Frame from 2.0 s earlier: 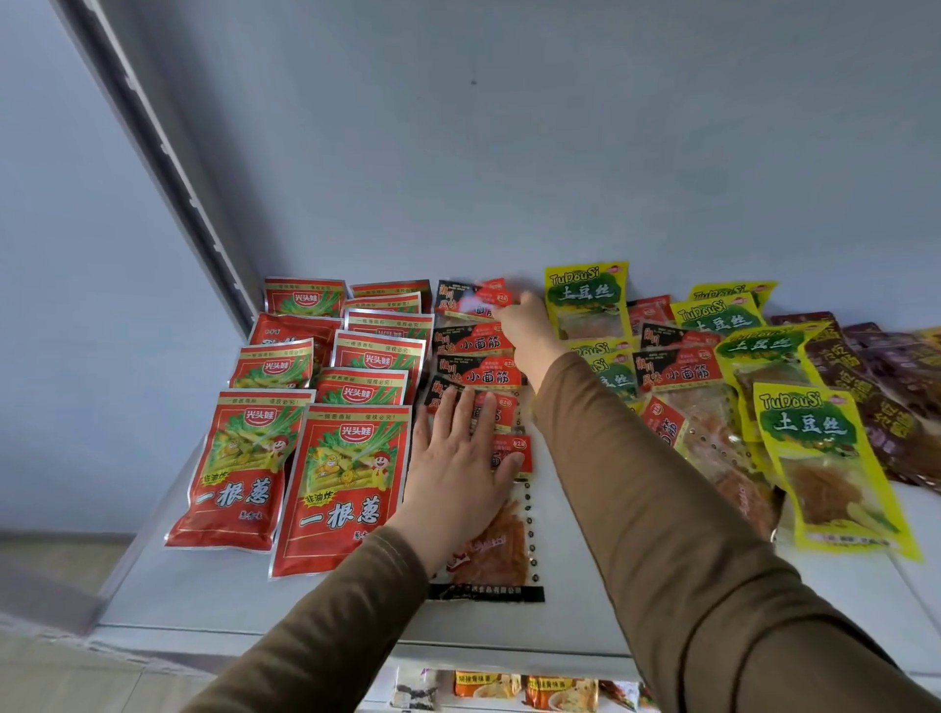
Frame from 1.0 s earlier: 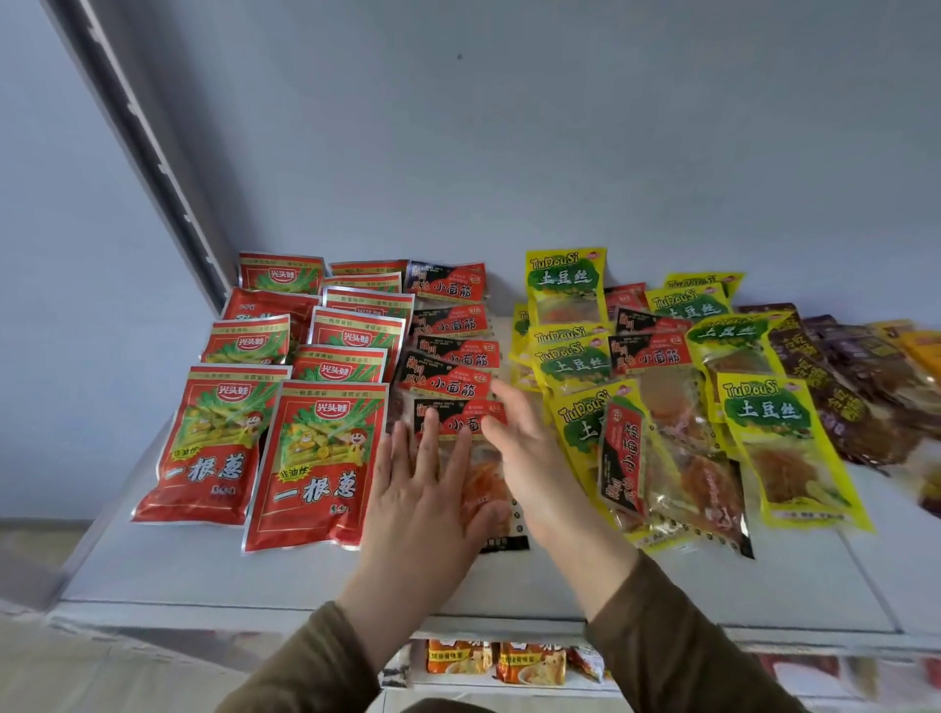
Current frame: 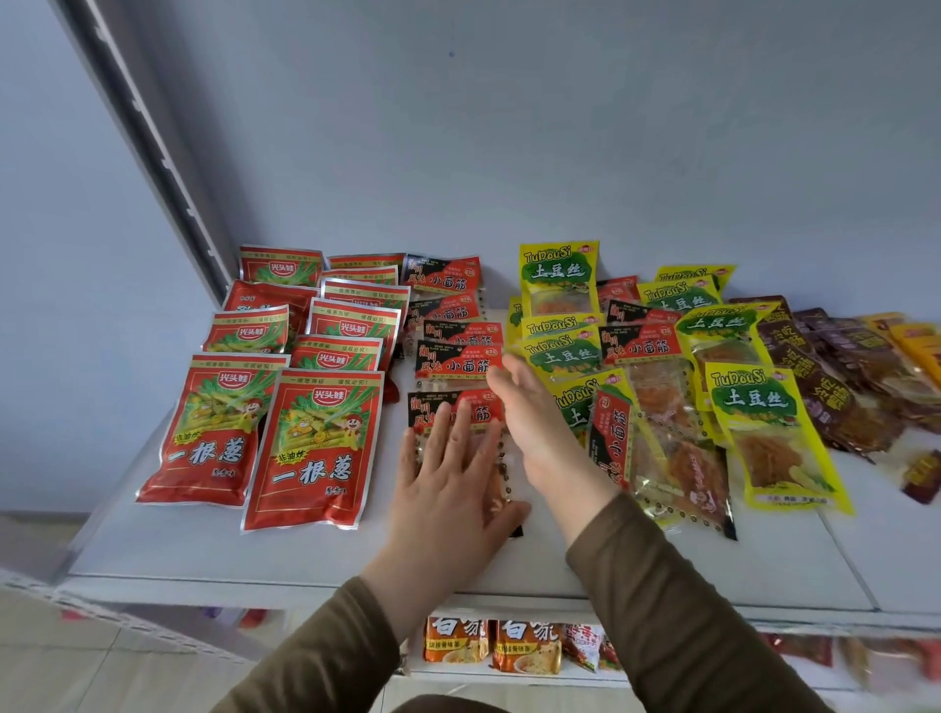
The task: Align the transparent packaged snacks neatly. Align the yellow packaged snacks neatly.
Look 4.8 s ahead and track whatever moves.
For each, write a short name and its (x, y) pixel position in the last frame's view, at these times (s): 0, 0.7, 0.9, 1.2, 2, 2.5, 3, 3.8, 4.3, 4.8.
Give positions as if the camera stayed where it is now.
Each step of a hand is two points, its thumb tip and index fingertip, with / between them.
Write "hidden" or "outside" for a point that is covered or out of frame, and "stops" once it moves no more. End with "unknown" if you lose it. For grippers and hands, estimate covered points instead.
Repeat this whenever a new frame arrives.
row of transparent snack packets with red-black tops: (456, 385) (438, 385) (437, 384) (435, 382) (456, 385) stops
row of yellow TuDouSi packets: (568, 368) (568, 368) (568, 368) (568, 368) (568, 368) (568, 368) (563, 379) (542, 374) (524, 382) (519, 387)
row of transparent snack packets with red-black tops: (657, 385) (657, 385) (657, 385) (657, 385) (657, 385) (700, 404) (725, 351) stops
row of yellow TuDouSi packets: (740, 376) (740, 376) (740, 376) (740, 376) (740, 376) (740, 376) (800, 386) (813, 369) stops
left hand: (527, 493)/(497, 408) (491, 501)/(476, 421) (487, 499)/(474, 420) (488, 497)/(475, 418) (592, 511)/(561, 419) (616, 443)/(610, 427) (653, 478)/(622, 406) (625, 446)/(592, 376) (600, 437)/(570, 363) (601, 446)/(571, 374)
right hand: (488, 362)/(501, 345) (474, 354)/(482, 345) (478, 318)/(475, 320) (476, 296)/(470, 313) (608, 400)/(601, 369) (657, 436)/(668, 418) (732, 382)/(748, 321) (579, 320)/(590, 305) (548, 319)/(562, 298) (575, 297)/(570, 308)

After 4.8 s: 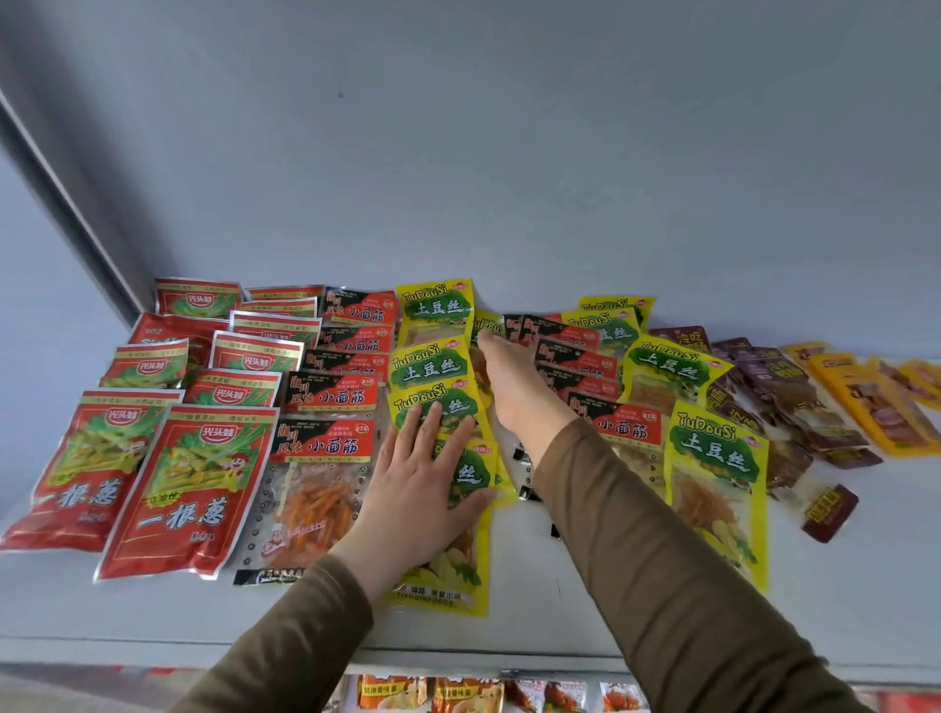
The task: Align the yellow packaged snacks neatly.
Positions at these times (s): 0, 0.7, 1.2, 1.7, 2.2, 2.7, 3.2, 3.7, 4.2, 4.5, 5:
row of yellow TuDouSi packets: (438, 419) (441, 428) (459, 451) (459, 445) (445, 414) (444, 410) (449, 422) (447, 429) (448, 427) (452, 428) (437, 411)
left hand: (494, 484)/(471, 408) (488, 408)/(445, 332) (490, 424)/(453, 353) (471, 404)/(432, 349) (497, 522)/(484, 435) (405, 322)/(403, 317) (425, 342)/(409, 360) (432, 309)/(415, 316) (433, 314)/(425, 317) (477, 415)/(456, 368) (485, 509)/(497, 445)
right hand: (483, 329)/(487, 339) (488, 327)/(486, 341) (458, 319)/(469, 330) (461, 326)/(478, 328) (467, 317)/(473, 299) (471, 311)/(469, 303) (473, 307)/(475, 300) (469, 309)/(469, 295) (455, 316)/(465, 319) (464, 328)/(467, 327) (464, 327)/(480, 322)

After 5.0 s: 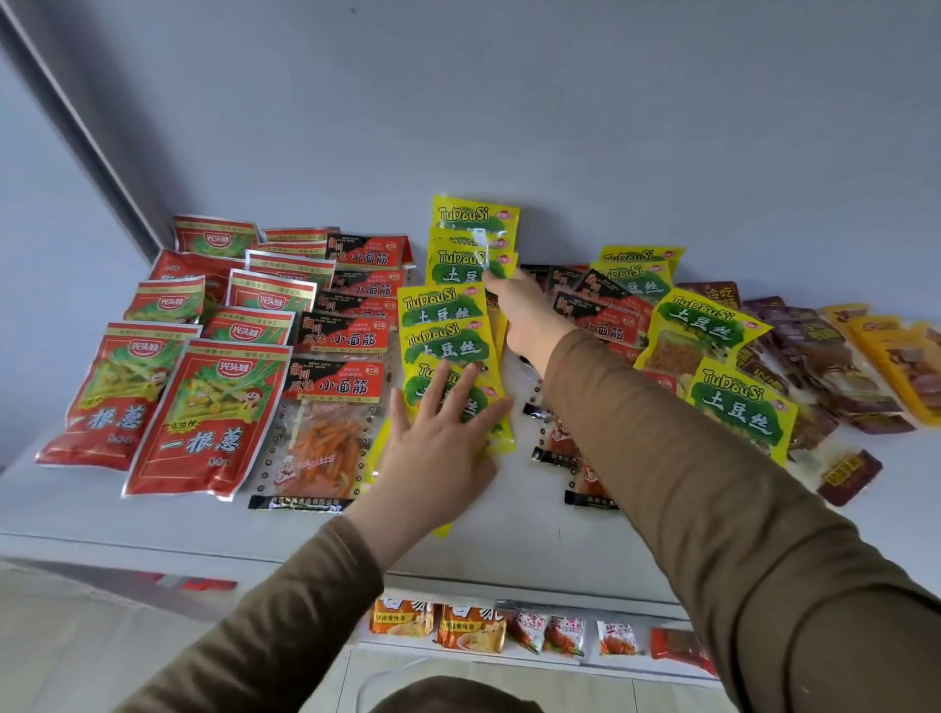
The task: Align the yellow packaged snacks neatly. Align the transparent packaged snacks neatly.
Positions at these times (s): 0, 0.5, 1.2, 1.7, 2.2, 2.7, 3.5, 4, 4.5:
left hand: (492, 453)/(507, 392) (489, 416)/(495, 358) (431, 373)/(420, 314) (476, 454)/(450, 388) (461, 406)/(441, 344) (430, 294)/(410, 269) (427, 286)/(418, 245) (503, 412)/(497, 342) (650, 426)/(625, 350)
right hand: (479, 274)/(497, 270) (470, 257)/(493, 271) (489, 321)/(503, 306) (482, 367)/(495, 356) (479, 340)/(493, 336) (488, 263)/(483, 275) (503, 239)/(487, 265) (496, 248)/(494, 263) (721, 261)/(670, 278)

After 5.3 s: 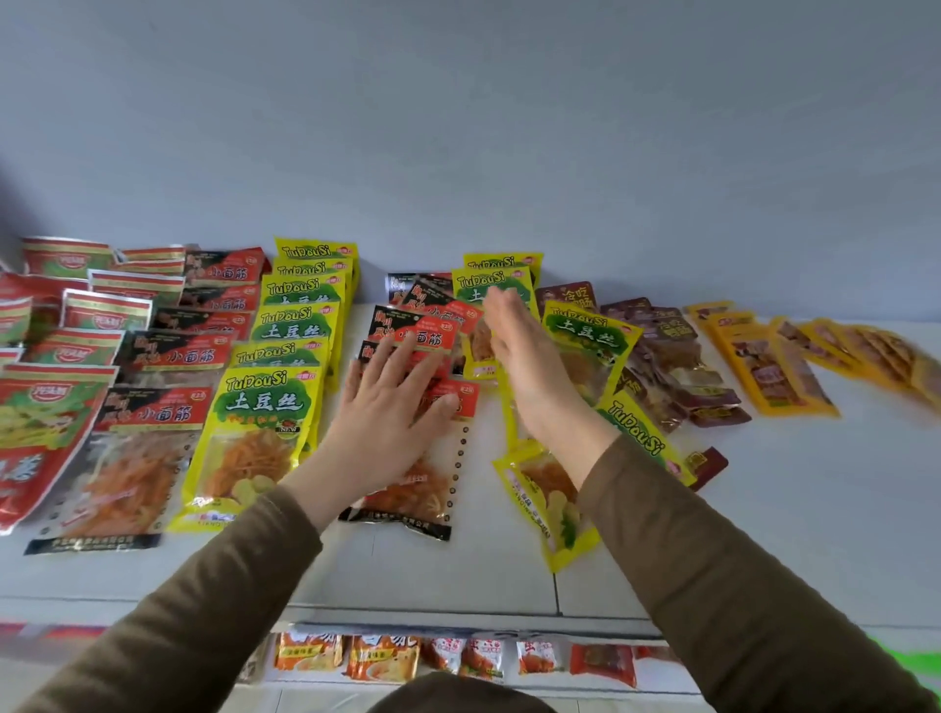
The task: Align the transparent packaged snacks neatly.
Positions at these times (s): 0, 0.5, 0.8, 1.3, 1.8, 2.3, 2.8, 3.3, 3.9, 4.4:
row of transparent snack packets with red-black tops: (418, 390) (403, 391) (400, 389) (402, 390) (402, 388) (399, 375) (395, 364) (397, 359) (401, 366) (401, 372)
row of yellow TuDouSi packets: (566, 390) (570, 383) (567, 374) (552, 351) stops
left hand: (452, 392)/(441, 341) (449, 412)/(427, 356) (439, 393)/(427, 344) (445, 420)/(418, 354) (437, 406)/(404, 346) (429, 389)/(387, 335) (437, 417)/(405, 356) (438, 422)/(410, 359) (395, 312)/(364, 263) (416, 338)/(385, 300)
right hand: (504, 291)/(494, 289) (448, 284)/(446, 293) (434, 278)/(430, 288) (427, 282)/(428, 293) (435, 288)/(438, 298) (410, 303)/(426, 300) (410, 285)/(416, 293) (417, 285)/(419, 287) (436, 277)/(425, 282) (427, 279)/(419, 285)

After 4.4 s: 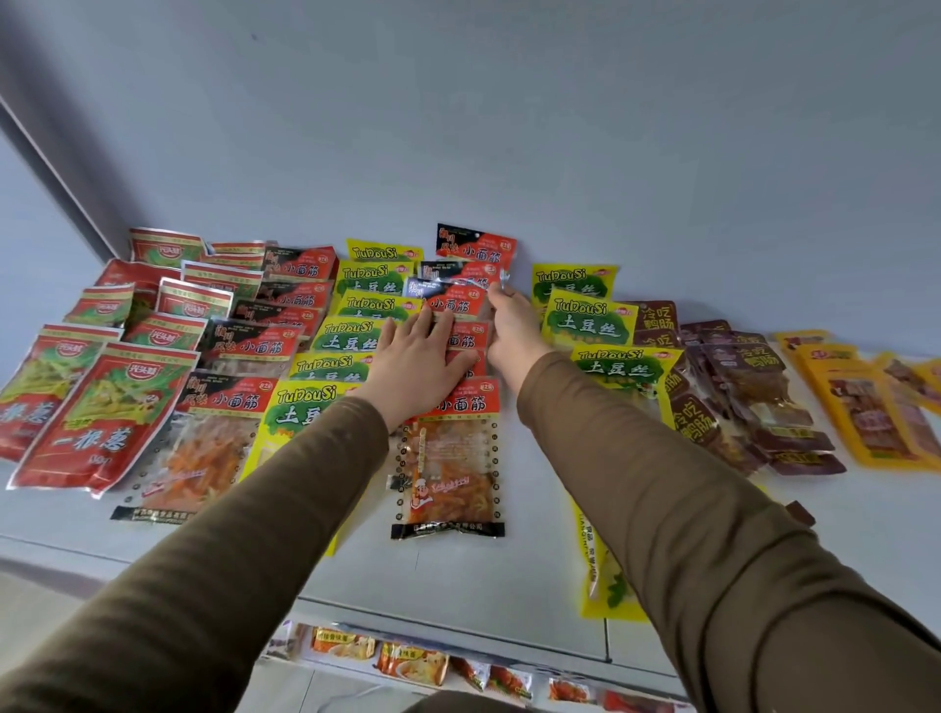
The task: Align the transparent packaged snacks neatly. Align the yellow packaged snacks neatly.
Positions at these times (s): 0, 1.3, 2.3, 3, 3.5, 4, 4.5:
row of transparent snack packets with red-black tops: (457, 379) (451, 379) (453, 383) (443, 382) (445, 393) (441, 394) (435, 398)
left hand: (475, 347)/(447, 305) (406, 273)/(397, 253) (420, 271)/(406, 253) (490, 475)/(487, 403) (433, 458)/(427, 384) (365, 462)/(365, 398) (469, 488)/(460, 417)
right hand: (490, 287)/(482, 293) (503, 273)/(477, 286) (468, 295)/(462, 306) (464, 311)/(474, 307) (473, 300)/(480, 310) (463, 331)/(493, 313) (475, 308)/(460, 303)

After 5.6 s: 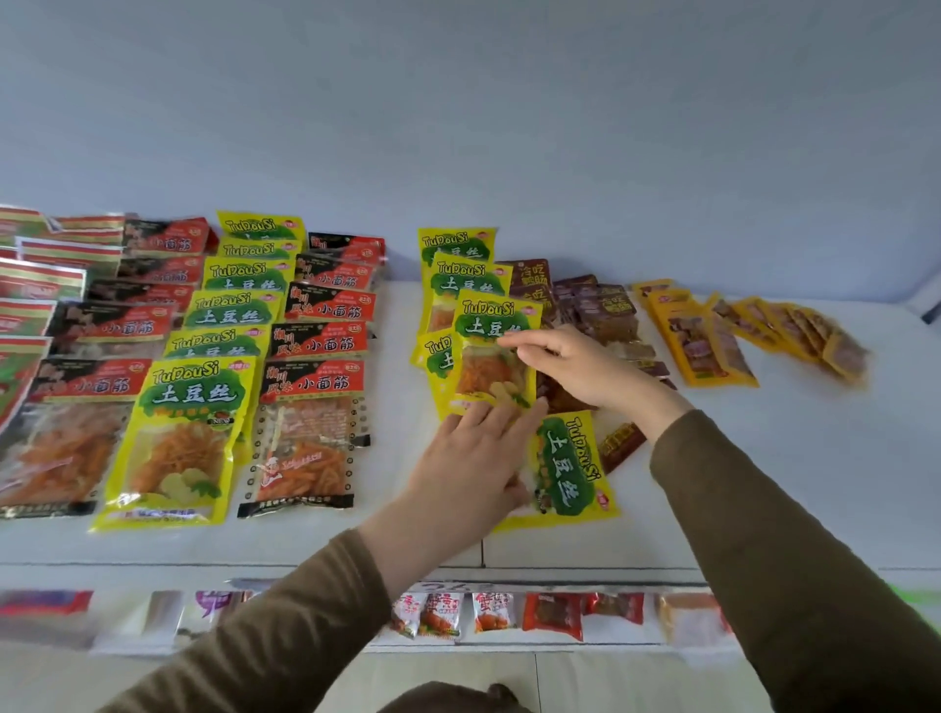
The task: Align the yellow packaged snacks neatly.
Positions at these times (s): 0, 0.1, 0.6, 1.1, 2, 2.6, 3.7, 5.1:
row of yellow TuDouSi packets: (488, 375) (492, 373) (478, 357) (474, 366) (452, 367) (441, 368) (423, 361) (433, 375)
left hand: (530, 482)/(541, 388) (522, 473)/(529, 375) (495, 410)/(420, 326) (521, 435)/(498, 376) (487, 459)/(457, 368) (497, 414)/(470, 353) (480, 419)/(445, 349) (502, 457)/(462, 366)
right hand: (516, 351)/(493, 345) (514, 346)/(495, 351) (574, 282)/(532, 295) (505, 305)/(504, 288) (490, 335)/(490, 319) (486, 288)/(487, 287) (442, 284)/(462, 278) (405, 348)/(407, 338)

